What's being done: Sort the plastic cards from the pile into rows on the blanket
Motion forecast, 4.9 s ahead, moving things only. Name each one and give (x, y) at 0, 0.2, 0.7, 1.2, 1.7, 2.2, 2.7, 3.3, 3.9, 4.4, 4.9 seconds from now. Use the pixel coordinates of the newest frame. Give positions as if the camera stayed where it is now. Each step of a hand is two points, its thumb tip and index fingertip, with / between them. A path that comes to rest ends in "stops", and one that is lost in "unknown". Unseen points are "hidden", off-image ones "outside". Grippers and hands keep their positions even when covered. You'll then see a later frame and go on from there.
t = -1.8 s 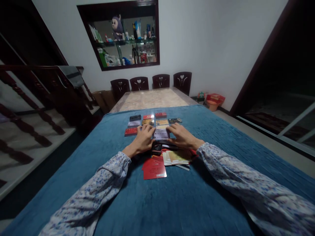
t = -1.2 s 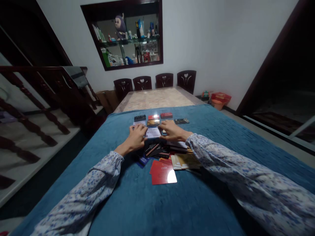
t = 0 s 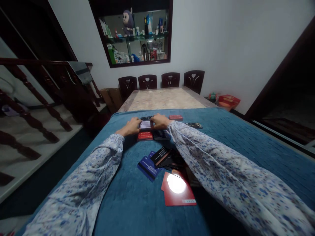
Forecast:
left hand: (138, 129)/(142, 125) (138, 129)/(142, 126) (138, 130)/(142, 128) (138, 130)/(141, 129) (138, 131)/(142, 129) (137, 131)/(142, 129) (137, 131)/(141, 128) (140, 127)/(142, 127) (146, 134)/(147, 137) (149, 145)/(151, 149) (155, 156)/(156, 157)
right hand: (152, 129)/(152, 125) (151, 129)/(152, 125) (152, 130)/(151, 126) (152, 130)/(151, 126) (152, 130)/(151, 127) (153, 130)/(151, 127) (152, 130)/(152, 126) (158, 119)/(156, 121) (166, 128)/(166, 130) (167, 138)/(166, 139) (168, 153)/(161, 148)

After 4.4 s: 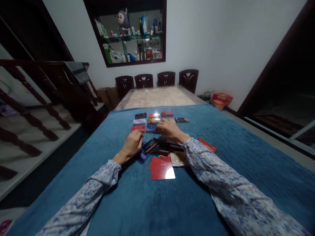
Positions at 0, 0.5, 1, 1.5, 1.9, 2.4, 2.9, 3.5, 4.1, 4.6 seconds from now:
black plastic card: (151, 145) (151, 145) (151, 146) (151, 146) (150, 146) (146, 142) stops
left hand: (142, 137)/(143, 140) (147, 146)/(147, 147) (150, 152)/(149, 149) (147, 151)/(148, 150) (143, 147)/(146, 148) (138, 143)/(142, 141) (137, 146)/(141, 141) (137, 147)/(142, 140) (137, 147)/(140, 136) (138, 147)/(140, 136)
right hand: (157, 131)/(156, 132) (158, 144)/(152, 140) (158, 147)/(153, 144) (156, 146)/(152, 144) (156, 142)/(153, 142) (155, 139)/(150, 137) (154, 143)/(148, 137) (154, 144)/(147, 135) stops

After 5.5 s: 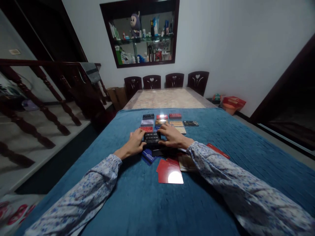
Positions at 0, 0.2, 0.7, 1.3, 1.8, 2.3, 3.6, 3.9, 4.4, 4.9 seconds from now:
black plastic card: (152, 138) (151, 134) (148, 123) (149, 115) stops
left hand: (143, 143)/(148, 135) (143, 139)/(147, 132) (142, 128)/(145, 123) (143, 121)/(146, 116) (144, 119)/(146, 115) (144, 119)/(146, 117) (144, 120)/(146, 119) (144, 120)/(146, 119) (143, 119)/(146, 116) (140, 118)/(144, 115)
right hand: (159, 143)/(156, 134) (158, 139)/(156, 131) (155, 128)/(155, 123) (155, 120)/(154, 116) (153, 118)/(153, 114) (155, 118)/(152, 115) (155, 119)/(152, 117) (155, 121)/(152, 117) (156, 120)/(152, 115) (154, 116)/(152, 115)

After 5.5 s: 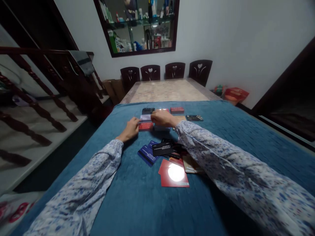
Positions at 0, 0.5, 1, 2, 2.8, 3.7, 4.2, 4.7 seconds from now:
blue plastic card: (148, 155) (148, 155) (145, 153) (142, 160) (140, 160) (140, 152) stops
left hand: (139, 125)/(143, 123) (139, 136)/(144, 133) (140, 149)/(146, 145) (135, 162)/(143, 155) (134, 163)/(137, 159) (133, 152)/(138, 147) (132, 154)/(137, 148) (134, 156)/(138, 144)
right hand: (154, 120)/(152, 121) (153, 132)/(152, 134) (151, 149)/(150, 148) (149, 164)/(148, 156) (149, 160)/(148, 158) (150, 149)/(144, 144) (150, 152)/(142, 143) (151, 152)/(142, 140)

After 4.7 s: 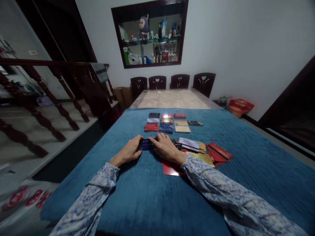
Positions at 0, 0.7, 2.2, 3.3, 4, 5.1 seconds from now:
blue plastic card: (147, 144) (146, 143) (166, 127) stops
left hand: (141, 151)/(145, 141) (141, 148)/(145, 138) (159, 130)/(163, 124) (160, 131)/(163, 126) (159, 131)/(163, 127) (161, 127)/(165, 124)
right hand: (156, 149)/(148, 138) (155, 148)/(153, 138) (173, 131)/(170, 124) (172, 132)/(172, 127) (172, 131)/(170, 127) (173, 128)/(170, 125)

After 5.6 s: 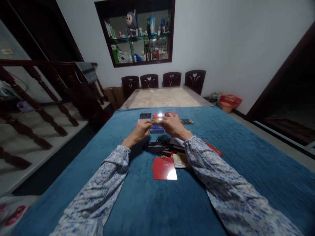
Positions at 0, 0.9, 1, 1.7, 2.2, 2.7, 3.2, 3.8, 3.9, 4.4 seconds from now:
left hand: (150, 127)/(154, 128) (147, 150)/(151, 143) (147, 150)/(151, 143) (147, 152)/(151, 149) (147, 150)/(147, 153) (143, 146)/(145, 145) (142, 147)/(148, 142) (144, 148)/(148, 141) stops
right hand: (162, 124)/(160, 126) (159, 146)/(158, 141) (159, 148)/(159, 142) (160, 152)/(159, 148) (160, 151)/(158, 147) (159, 142)/(157, 143) (159, 144)/(154, 140) (160, 144)/(154, 137) stops

